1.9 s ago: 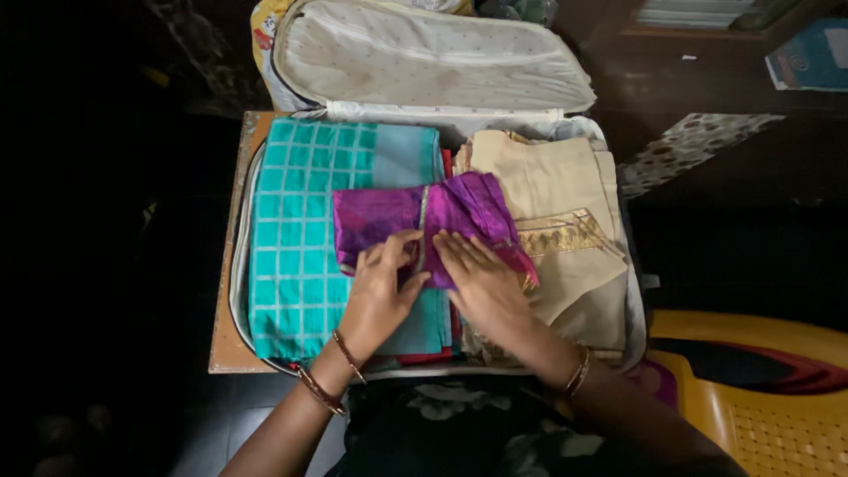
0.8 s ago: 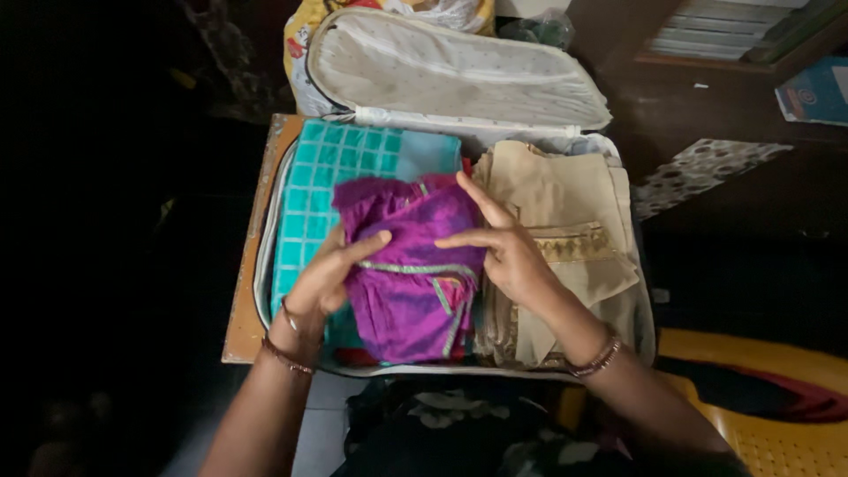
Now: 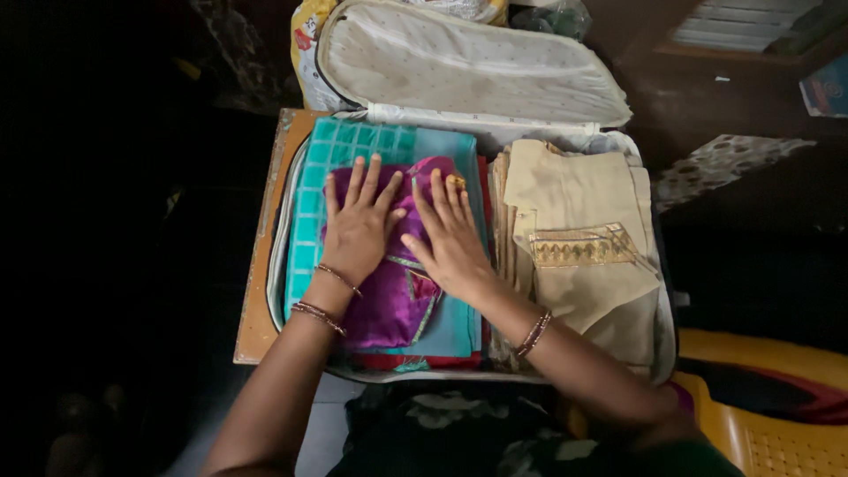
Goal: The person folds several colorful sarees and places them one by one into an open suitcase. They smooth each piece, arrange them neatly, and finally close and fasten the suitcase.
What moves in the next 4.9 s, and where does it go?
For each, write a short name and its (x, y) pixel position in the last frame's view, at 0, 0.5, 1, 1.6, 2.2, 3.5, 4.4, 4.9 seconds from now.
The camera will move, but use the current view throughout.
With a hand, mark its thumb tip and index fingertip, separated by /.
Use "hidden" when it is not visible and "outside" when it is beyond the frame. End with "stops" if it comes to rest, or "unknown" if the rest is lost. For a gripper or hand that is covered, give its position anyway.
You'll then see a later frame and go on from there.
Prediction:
purple silk blouse: (391, 252) (392, 261) (396, 257) (486, 259) (482, 261) (475, 254) stops
magenta saree with gold border and dots: (681, 397) (681, 397) (681, 397) (681, 397) (681, 397) (681, 397) (681, 397) outside
left hand: (404, 209)/(399, 169) (400, 219)/(399, 184) (400, 215)/(397, 177) (488, 238)/(491, 198) (491, 238)/(475, 192) (509, 254)/(495, 207) outside (676, 472)/(652, 455)
right hand: (404, 237)/(419, 183) (400, 252)/(412, 202) (420, 245)/(443, 186) (520, 244)/(523, 204) (488, 201)/(513, 164) (529, 260)/(550, 219) outside outside

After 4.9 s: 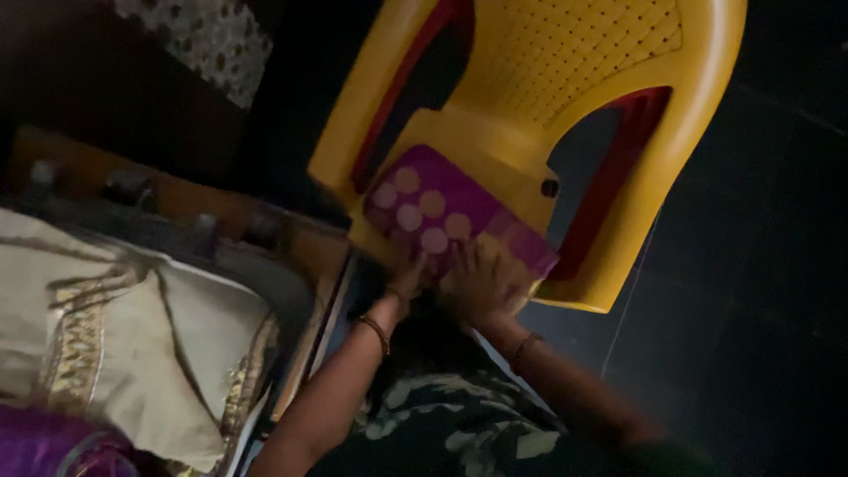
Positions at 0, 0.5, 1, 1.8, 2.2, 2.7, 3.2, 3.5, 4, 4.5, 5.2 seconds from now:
magenta saree with gold border and dots: (457, 225) (459, 214) (488, 181) (436, 223) (334, 265) (85, 393) outside outside outside (13, 473) (71, 452)
left hand: (424, 256)/(416, 253) (425, 222)/(438, 221) (415, 230)/(430, 227) (379, 232)/(395, 211) (324, 307)/(295, 258) (33, 461)/(1, 432) outside outside outside outside outside
right hand: (440, 286)/(455, 246) (469, 245)/(468, 226) (526, 183)/(519, 163) (526, 236)/(504, 182) (421, 247)/(414, 201) (166, 369)/(144, 335) outside/(29, 448) outside/(30, 447) (40, 471)/outside (18, 472)/outside (39, 432)/(70, 376)

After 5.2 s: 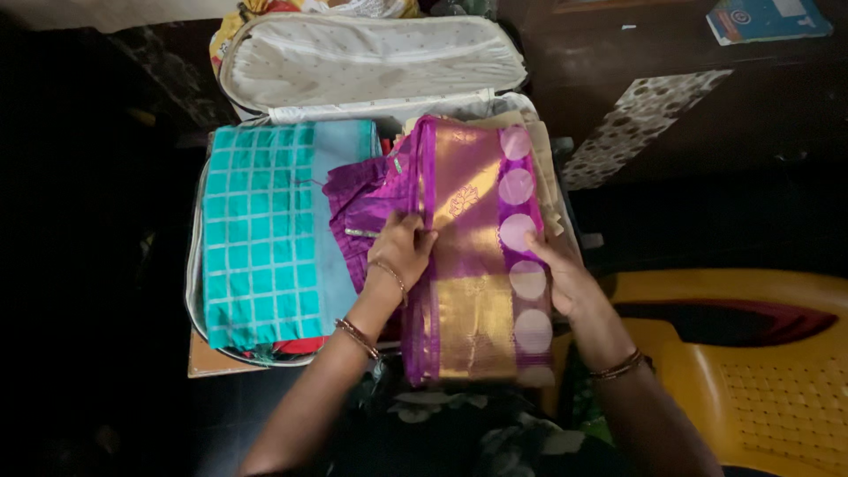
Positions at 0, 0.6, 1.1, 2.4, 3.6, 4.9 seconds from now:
magenta saree with gold border and dots: (477, 249) (471, 247) (405, 206) (380, 211) stops
left hand: (432, 236)/(422, 234) (444, 248)/(429, 202) (376, 225)/(360, 168) (376, 219)/(347, 161) (401, 237)/(391, 191) (327, 169)/(336, 150)
right hand: (528, 239)/(520, 226) (515, 249)/(524, 194) (454, 197)/(465, 134) (418, 171)/(418, 126) (378, 155)/(374, 127) (370, 317)/(357, 276)

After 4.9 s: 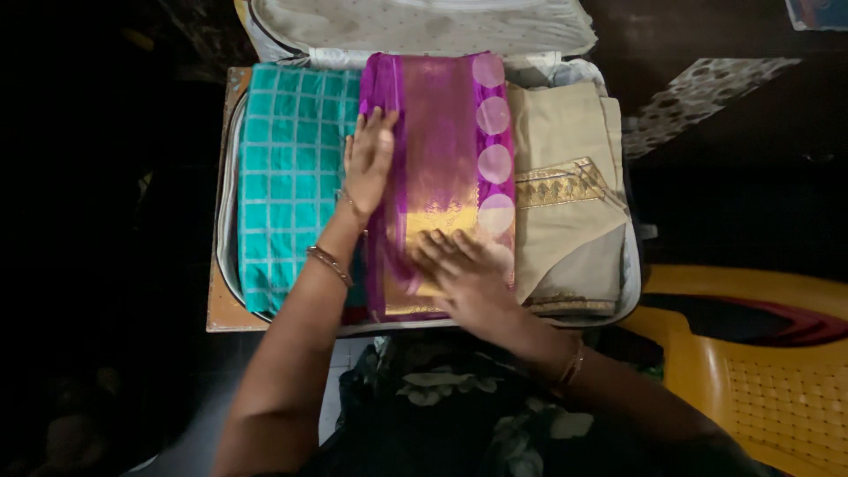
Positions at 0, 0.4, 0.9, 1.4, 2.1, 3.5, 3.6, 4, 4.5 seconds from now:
magenta saree with gold border and dots: (439, 188) (447, 192) (453, 201) (469, 207) (451, 202) (454, 218) (452, 216) (454, 214) (470, 212)
left hand: (387, 133)/(392, 112) (353, 123)/(374, 106) (407, 152)/(393, 124) (439, 195)/(437, 147) (452, 197)/(443, 147) (489, 121)/(485, 81) (474, 112)/(469, 75) (480, 183)/(466, 135) (465, 176)/(446, 131)
right hand: (422, 297)/(411, 253) (565, 195)/(516, 183) (468, 300)/(455, 275) (527, 205)/(537, 183) (458, 214)/(487, 158) (456, 255)/(455, 203) (460, 255)/(463, 203) (484, 189)/(499, 145) (514, 165)/(547, 125)

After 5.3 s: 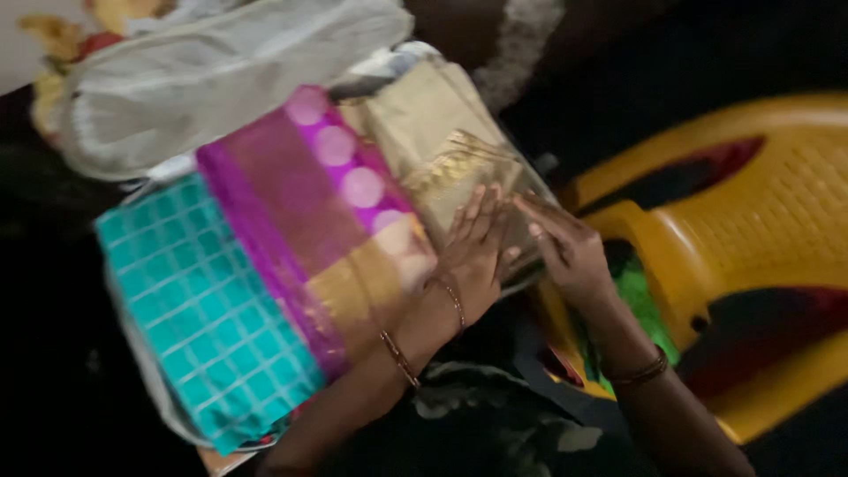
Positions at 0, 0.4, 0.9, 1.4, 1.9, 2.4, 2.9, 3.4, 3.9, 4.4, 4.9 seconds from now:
bright green blouse with silver trim: (639, 311) (639, 311) (639, 311) (682, 307) (721, 321) (740, 277) (641, 238) (475, 215) (428, 152) (418, 157) (404, 163)
left hand: (515, 252)/(506, 201) (668, 281)/(668, 233) (636, 301)/(625, 300) (628, 301)/(627, 309) (630, 292)/(618, 292) (602, 299)/(627, 277) (583, 226)/(600, 218) (446, 241)/(426, 207) (397, 179)/(372, 152) (399, 184)/(377, 131) (421, 200)/(386, 156)
right hand: (533, 224)/(520, 196) (687, 256)/(687, 225) (673, 325)/(686, 308) (642, 325)/(676, 298) (758, 323)/(740, 318) (800, 273)/(768, 261) (706, 217)/(670, 215) (522, 219)/(499, 173) (461, 164)/(448, 117) (437, 153)/(450, 95) (423, 189)/(425, 125)

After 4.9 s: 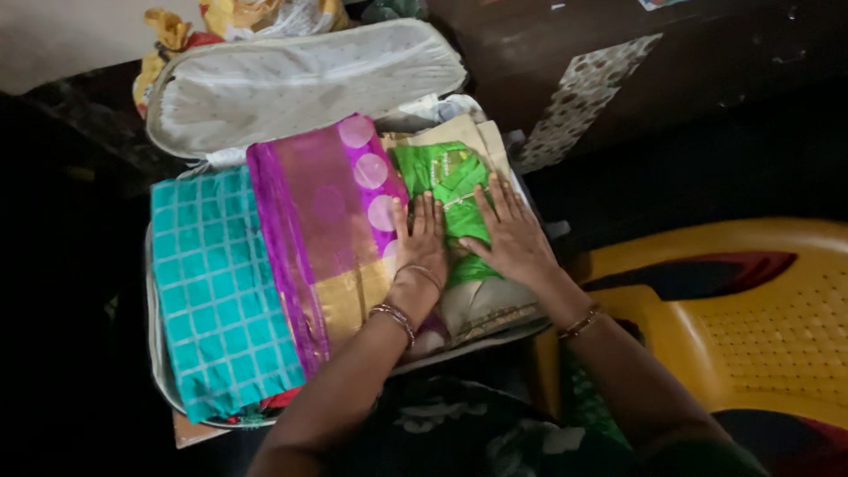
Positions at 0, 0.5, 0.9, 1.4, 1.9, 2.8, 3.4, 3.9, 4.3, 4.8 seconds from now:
dark green leaf-patterned cloth: (590, 400) (590, 400) (590, 400) (669, 400) (691, 404) (720, 355) (484, 224) (463, 220) (462, 209) (490, 208)
left hand: (458, 248)/(438, 200) (469, 240)/(449, 194) (647, 381)/(658, 333) (611, 403)/(586, 394) (619, 407)/(610, 404) (630, 353)/(619, 318) (458, 220)/(433, 181) (440, 210)/(411, 163) (446, 213)/(416, 173) (480, 207)/(450, 162)
right hand: (463, 239)/(481, 183) (548, 235)/(547, 201) (684, 317)/(686, 300) (678, 420)/(694, 410) (695, 418)/(714, 409) (709, 355)/(721, 326) (519, 200)/(526, 175) (478, 214)/(482, 178) (457, 240)/(454, 198) (541, 234)/(540, 196)

